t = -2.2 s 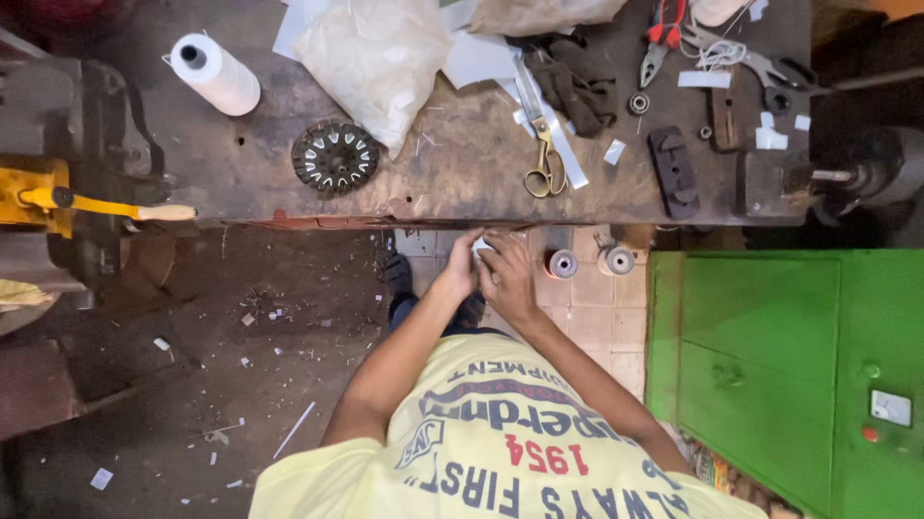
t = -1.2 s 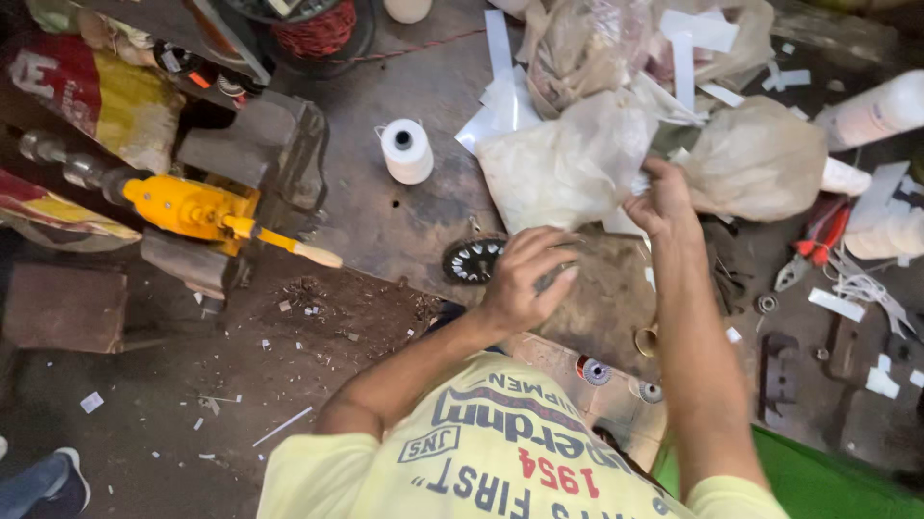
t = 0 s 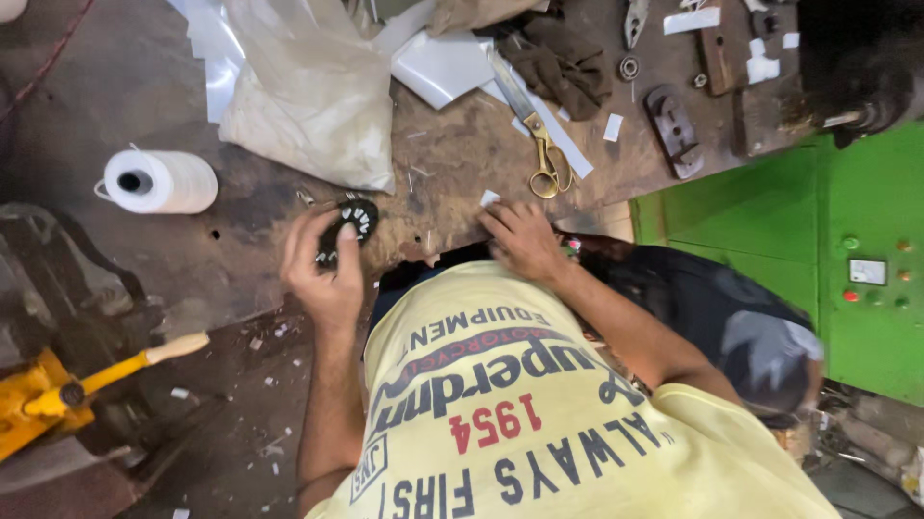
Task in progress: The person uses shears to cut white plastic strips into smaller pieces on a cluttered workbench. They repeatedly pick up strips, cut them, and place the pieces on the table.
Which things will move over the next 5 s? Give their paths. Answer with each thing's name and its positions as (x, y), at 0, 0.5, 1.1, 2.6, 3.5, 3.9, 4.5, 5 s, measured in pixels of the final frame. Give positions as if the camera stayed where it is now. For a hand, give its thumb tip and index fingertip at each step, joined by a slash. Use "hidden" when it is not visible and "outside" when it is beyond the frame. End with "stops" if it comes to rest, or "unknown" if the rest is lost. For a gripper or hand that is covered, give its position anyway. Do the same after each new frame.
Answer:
gold-handled shears: (534, 127) (534, 127) (539, 114) (473, 196) (485, 192) (453, 219) (447, 223) (461, 220)
round slotted metal motor stator: (344, 231) (283, 246) stops
small white plastic piece: (489, 198) (436, 221) (397, 200) (437, 136) (411, 156) (405, 150) (401, 154) (410, 162)
left hand: (344, 231)/(334, 215) (429, 212)/(424, 203) (395, 199)/(391, 185) (433, 135)/(427, 120) (404, 154)/(399, 139) (400, 152)/(395, 137) (399, 157)/(393, 143) (406, 160)/(401, 149)
right hand: (496, 252)/(483, 218) (441, 213)/(438, 203) (488, 180)/(482, 154) (525, 235)/(497, 242) (535, 220)/(520, 228) (515, 247)/(501, 250) (491, 254)/(495, 252) (489, 248)/(499, 253)

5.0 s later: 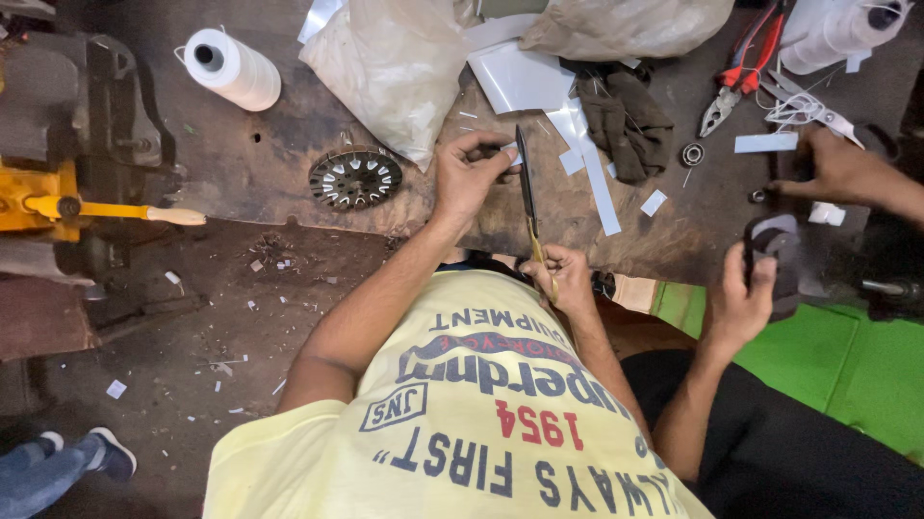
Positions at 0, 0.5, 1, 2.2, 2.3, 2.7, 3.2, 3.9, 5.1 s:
gold-handled shears: (531, 223) (545, 230) (562, 224) (567, 172) stops
round slotted metal motor stator: (355, 177) (355, 177) (355, 177) (374, 178) (383, 179) (411, 187) (473, 204) (468, 206) (478, 195)
small white plastic piece: (513, 153) (516, 154) (519, 164) (528, 194) (529, 196) (523, 201) (489, 191) (469, 195) (473, 189)
left hand: (511, 149)/(511, 138) (515, 163)/(516, 140) (517, 171)/(517, 152) (418, 177)/(406, 158) (381, 163)/(364, 135) (399, 170)/(403, 155) (458, 191)/(467, 178) (458, 193)/(466, 183) (461, 189)/(453, 169)
right hand: (525, 262)/(531, 271) (533, 271)/(550, 263) (524, 276)/(553, 262) (530, 206)/(532, 195) (531, 212)/(534, 196) (525, 212)/(531, 201) (493, 203)/(496, 199) (475, 205)/(478, 197) (482, 183)/(499, 153)

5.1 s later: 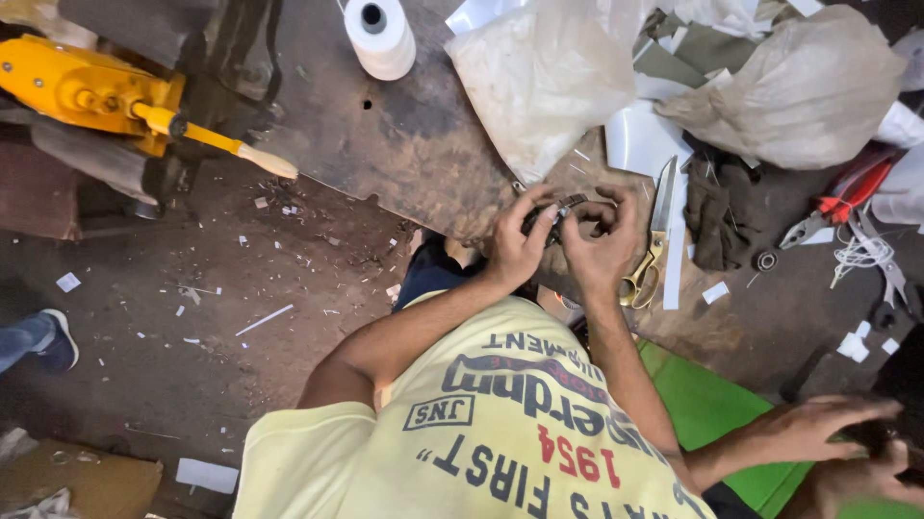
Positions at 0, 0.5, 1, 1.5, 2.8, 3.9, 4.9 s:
gold-handled shears: (657, 238) (657, 238) (659, 250) (661, 263) (582, 279) (627, 252) (627, 252)
round slotted metal motor stator: (556, 219) (559, 233) (543, 237) (543, 237) (543, 237) (549, 243) (541, 250)
small white plastic piece: (562, 213) (585, 199) (566, 180) (569, 174) (592, 196) (577, 241) (568, 244)
left hand: (552, 210)/(551, 187) (584, 203)/(588, 186) (561, 183)/(567, 166) (555, 176)/(570, 158) (586, 205)/(590, 186) (557, 228)/(564, 208) (558, 245)/(552, 207)
right hand: (573, 212)/(602, 190) (632, 229)/(644, 218) (632, 291)/(655, 266) (646, 302)/(637, 307) (563, 318)/(587, 323) (571, 254)/(581, 246) (576, 242)/(571, 234)

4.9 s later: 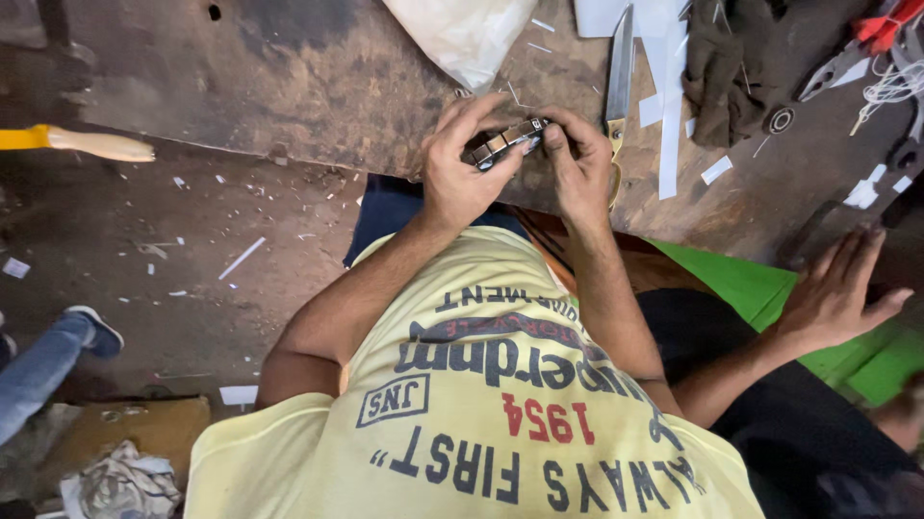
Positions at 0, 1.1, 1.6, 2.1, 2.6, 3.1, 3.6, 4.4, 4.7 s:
gold-handled shears: (615, 127) (615, 127) (615, 127) (615, 127) (615, 127) (615, 127) (614, 130) (569, 192) (563, 206)
round slotted metal motor stator: (505, 144) (541, 170) (548, 169) (520, 149) (530, 140) (531, 149) (513, 148) stops
small white plastic piece: (536, 133) hidden hidden hidden (553, 140) (534, 110) (508, 71) (565, 136) (558, 157)
left hand: (518, 145)/(500, 96) (523, 157)/(498, 92) (534, 157)/(493, 79) (514, 153)/(496, 85) (536, 148)/(530, 89) (553, 149)/(547, 133) (505, 82)/(503, 45) (552, 150)/(555, 122) (554, 171)/(554, 149)
right hand: (546, 129)/(539, 116) (551, 140)/(545, 133) (554, 132)/(548, 124) (549, 138)/(556, 129) (569, 138)/(574, 138) (599, 150)/(595, 144) (588, 216)/(614, 178) (556, 273)/(582, 246) (543, 295)/(579, 252)

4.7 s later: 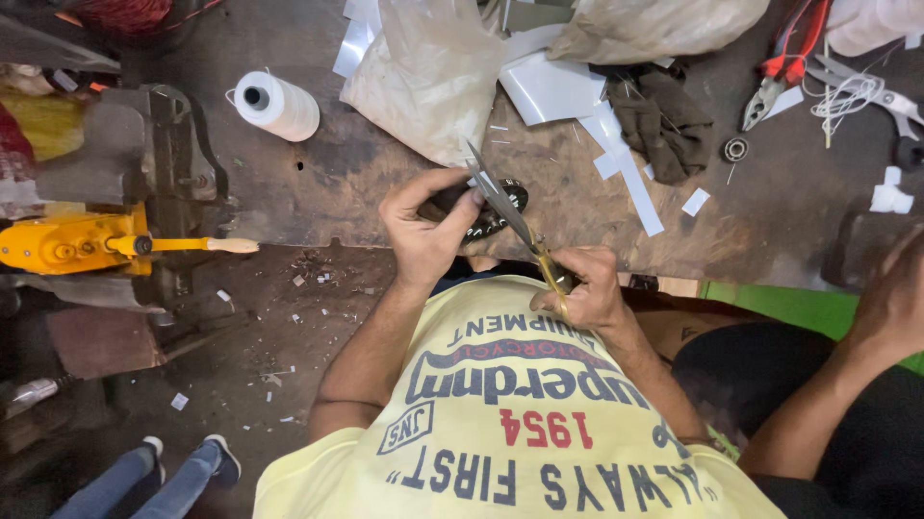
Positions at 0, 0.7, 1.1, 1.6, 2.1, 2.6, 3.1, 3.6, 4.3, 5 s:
gold-handled shears: (533, 242) (536, 258) (532, 263) (531, 269) (533, 271) (585, 214) (580, 205) stops
round slotted metal motor stator: (488, 209) (488, 209) (488, 209) (488, 209) (488, 209) (488, 209) (492, 227) (495, 232) (497, 243) (504, 249)
small white plastic piece: (475, 180) (475, 186) (475, 195) (476, 202) (478, 206) (487, 215) (514, 229) (505, 218) (511, 222) hidden
left hand: (477, 191)/(470, 175) (473, 196)/(465, 177) (475, 206)/(466, 190) (476, 211)/(465, 195) (477, 216)/(469, 201) (474, 225)/(478, 211) (484, 242)/(486, 212) (479, 224)/(483, 198) (493, 231)/(474, 198) (496, 237)/(466, 193)
right hand: (527, 306)/(549, 266) (534, 305)/(545, 275) (522, 319)/(545, 279) (521, 309)/(546, 284) (520, 307)/(550, 293) (580, 254)/(598, 246) (515, 246)/(519, 231) (504, 218)/(508, 222) (512, 220)/(508, 213) (511, 223)/(516, 220)

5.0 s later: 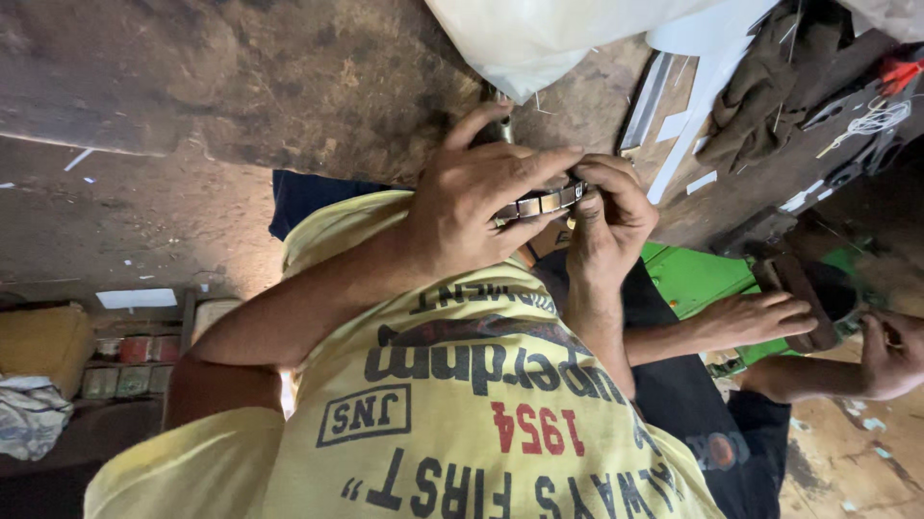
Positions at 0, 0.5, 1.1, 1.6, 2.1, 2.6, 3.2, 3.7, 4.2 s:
round slotted metal motor stator: (537, 203) (550, 200) (574, 156) (567, 132) (478, 77) outside outside outside outside
small white plastic piece: hidden hidden (624, 216) (646, 207) (665, 200) (666, 229) (583, 190) (534, 148) (467, 91)
left hand: (552, 213)/(575, 148) (568, 208)/(587, 145) (615, 234)/(651, 178) (594, 217)/(622, 170) (472, 201)/(471, 146) (294, 85)/(298, 72) (456, 138)/(473, 102) (433, 79)/(429, 43) (468, 107)/(481, 63)
right hand: (582, 195)/(581, 171) (593, 196)/(592, 168) (629, 226)/(633, 223) (616, 177)/(621, 175) (686, 202)/(686, 204) (672, 235)/(673, 235) (587, 202)/(586, 193) outside unknown

